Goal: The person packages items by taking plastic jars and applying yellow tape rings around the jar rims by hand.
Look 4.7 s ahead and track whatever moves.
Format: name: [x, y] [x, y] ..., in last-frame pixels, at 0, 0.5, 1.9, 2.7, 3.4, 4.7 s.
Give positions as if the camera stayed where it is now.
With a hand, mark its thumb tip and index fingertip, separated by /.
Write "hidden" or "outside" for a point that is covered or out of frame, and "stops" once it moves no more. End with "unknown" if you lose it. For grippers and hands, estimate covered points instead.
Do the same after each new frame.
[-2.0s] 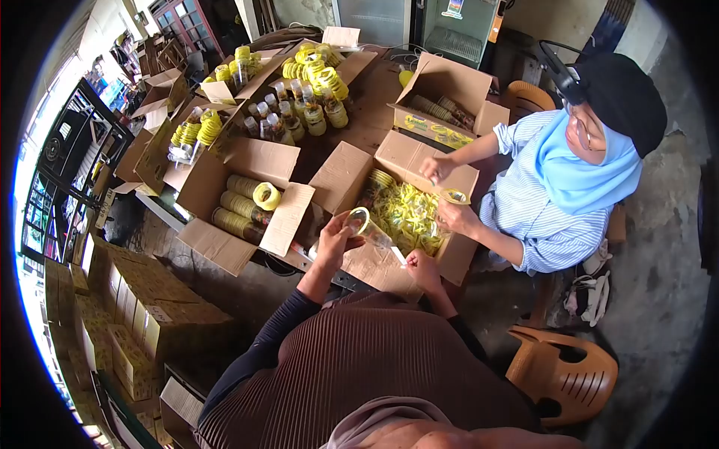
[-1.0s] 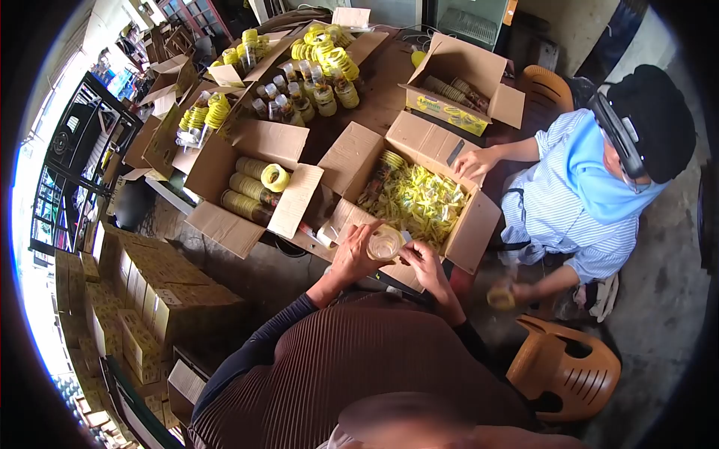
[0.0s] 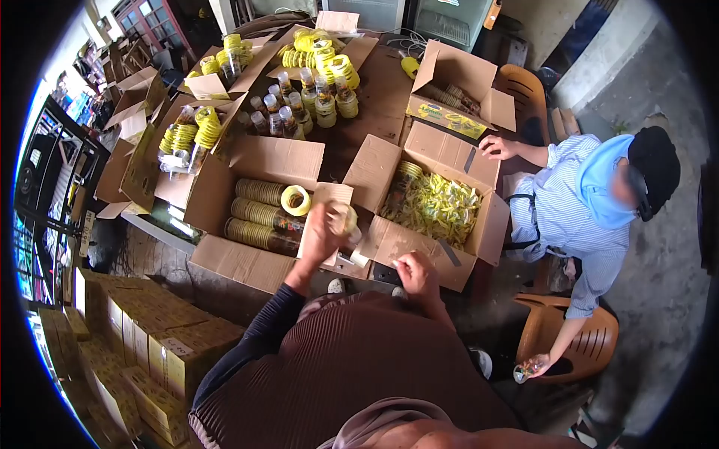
clear plastic cup with thin rim: [342, 221] [286, 199] hidden hidden hidden hidden
left hand: [350, 228]/[335, 199] [294, 201]/[281, 178] [296, 169]/[300, 161] [289, 199]/[293, 180] [286, 194]/[286, 187] [404, 183]/[402, 165]
right hand: [397, 260]/[400, 259] [374, 258]/[377, 259] [384, 267]/[388, 269] [428, 256]/[429, 258] [426, 271]/[428, 272] [467, 271]/[471, 267]

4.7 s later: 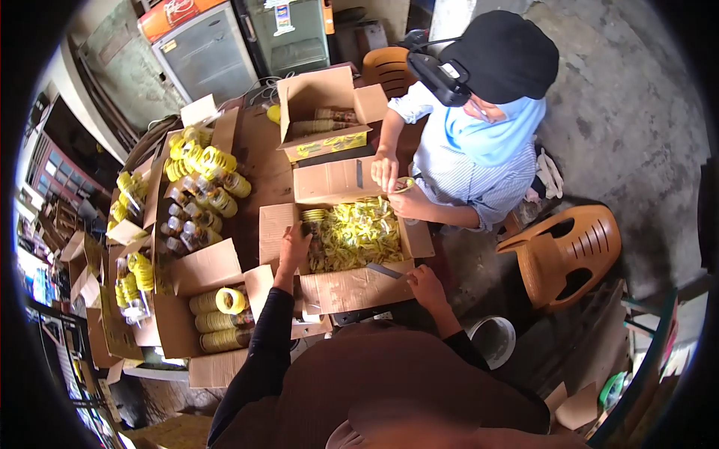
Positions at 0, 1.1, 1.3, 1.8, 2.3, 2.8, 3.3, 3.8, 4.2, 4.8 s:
stack of yellow-rimmed plastic cups: [313, 220] [321, 227] [340, 243] [351, 260] [347, 253] [365, 248] [321, 247] [334, 254] [346, 260] [346, 260]
clear plastic cup with yellow ring: hidden hidden hidden hidden [368, 239] [370, 244] [376, 239] [379, 263] [380, 278] [364, 285]
left hand: [309, 234]/[299, 219] [328, 237]/[307, 215] [343, 253]/[330, 226] [350, 267]/[344, 244] [344, 258]/[335, 233] [373, 258]/[357, 232] [336, 250]/[307, 236] [383, 276]/[365, 239] [388, 289]/[371, 260] [374, 300]/[365, 278]
right hand: [409, 278]/[411, 271] [429, 290]/[431, 284] [386, 269]/[389, 254] [354, 267]/[353, 241] [368, 247]/[370, 221] [365, 256]/[364, 227] [386, 242]/[386, 212] [378, 272]/[373, 243] [377, 270]/[381, 259] [364, 271]/[368, 266]

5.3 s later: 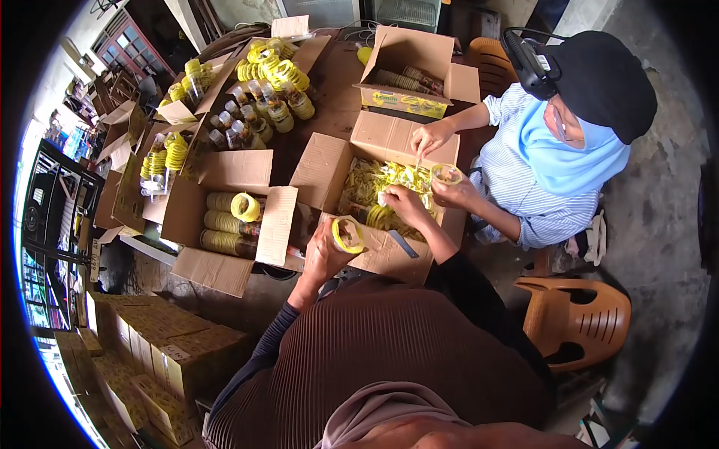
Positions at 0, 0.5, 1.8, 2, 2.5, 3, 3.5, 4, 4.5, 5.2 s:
clear plastic cup with yellow ring: [345, 236] [330, 223] [293, 213] [314, 212] [353, 223] [360, 228] [376, 235] [377, 226] [376, 244] [385, 240]
flat metal cutter blade: [402, 244] [402, 244] [332, 229] stops
left hand: [362, 244]/[340, 218] [343, 232]/[324, 211] [301, 230]/[285, 189] [320, 230]/[310, 187] [355, 244]/[360, 215] [361, 250]/[365, 240] [377, 255]/[381, 241] [377, 241]/[373, 221] [377, 256]/[379, 241] [381, 257]/[386, 237]
right hand: [382, 195]/[388, 196] [405, 209]/[403, 198] [339, 219]/[345, 210] [351, 206]/[356, 203] [360, 215]/[368, 212] [365, 218]/[372, 217] [379, 226]/[387, 223] [375, 209]/[381, 213] [379, 232]/[384, 226] [382, 226]/[390, 223]

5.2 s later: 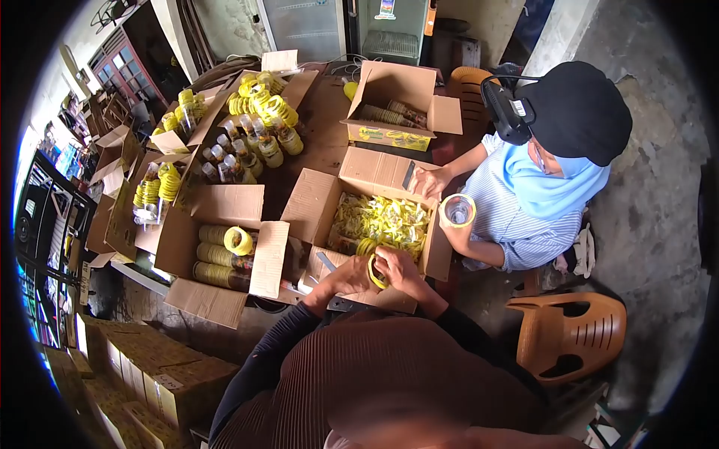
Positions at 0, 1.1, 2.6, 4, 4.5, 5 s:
clear plastic cup with yellow ring: [376, 272] [367, 262] [357, 285] [348, 264] [341, 265] [358, 270]
left hand: [372, 288]/[376, 269] [372, 279]/[368, 244] [355, 282]/[357, 275] [354, 276]/[343, 248] [349, 277]/[335, 253] [358, 273]/[358, 253]
right hand: [373, 259]/[380, 256] [373, 263]/[378, 252] [363, 275]/[365, 270] [364, 250]/[365, 261] [358, 260]/[357, 254] [358, 276]/[363, 273]

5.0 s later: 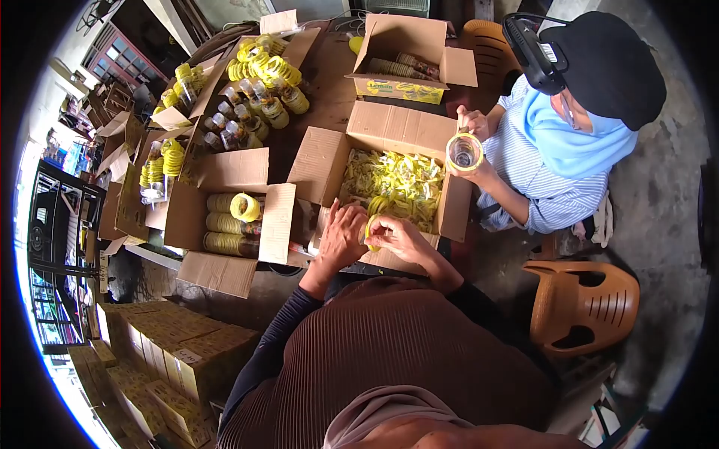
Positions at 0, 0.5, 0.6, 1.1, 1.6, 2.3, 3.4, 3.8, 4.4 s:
clear plastic cup with yellow ring: [367, 232] [371, 228] [374, 226] [375, 225] [384, 230] [369, 230] [372, 215] stops
left hand: [368, 235]/[366, 214] [375, 231]/[371, 209] [373, 228]/[371, 209] [382, 233]/[374, 211] [384, 251]/[382, 240] [379, 249]/[378, 222] [367, 221]/[362, 200] [386, 236]/[369, 192] [386, 229]/[369, 197]
right hand: [366, 239]/[372, 235] [370, 239]/[379, 232] [370, 240]/[379, 234] [370, 234]/[378, 230] [375, 238]/[380, 233] [377, 182]/[390, 177] [377, 212]/[387, 201] [375, 212]/[381, 204] [383, 207]/[386, 205]

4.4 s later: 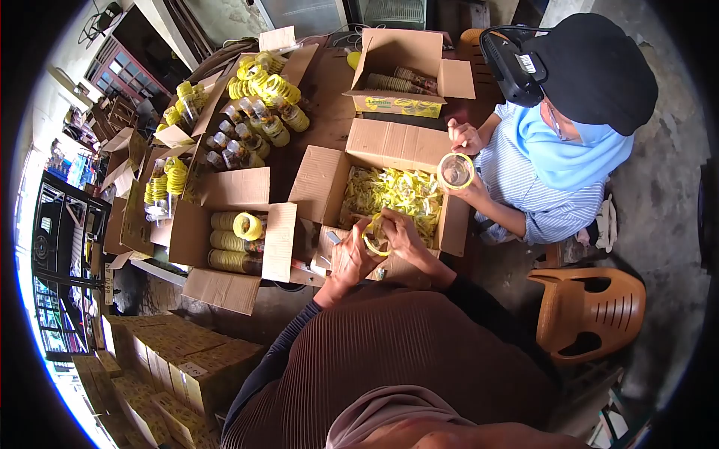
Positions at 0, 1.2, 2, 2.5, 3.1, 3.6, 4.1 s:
clear plastic cup with yellow ring: [374, 237] [365, 243] [369, 211] [369, 236] [371, 238] [371, 252] [376, 259]
left hand: [384, 247]/[367, 217] [366, 228]/[363, 226] [362, 216]/[349, 197] [364, 227]/[366, 226] [370, 249]/[371, 248] [372, 260]/[365, 228] [373, 260]/[371, 235]
right hand: [381, 226]/[384, 224] [372, 230]/[380, 229] [391, 201]/[391, 213] [382, 215]/[389, 204] [388, 244]/[386, 242] [379, 257]/[377, 249] [388, 265]/[389, 260]

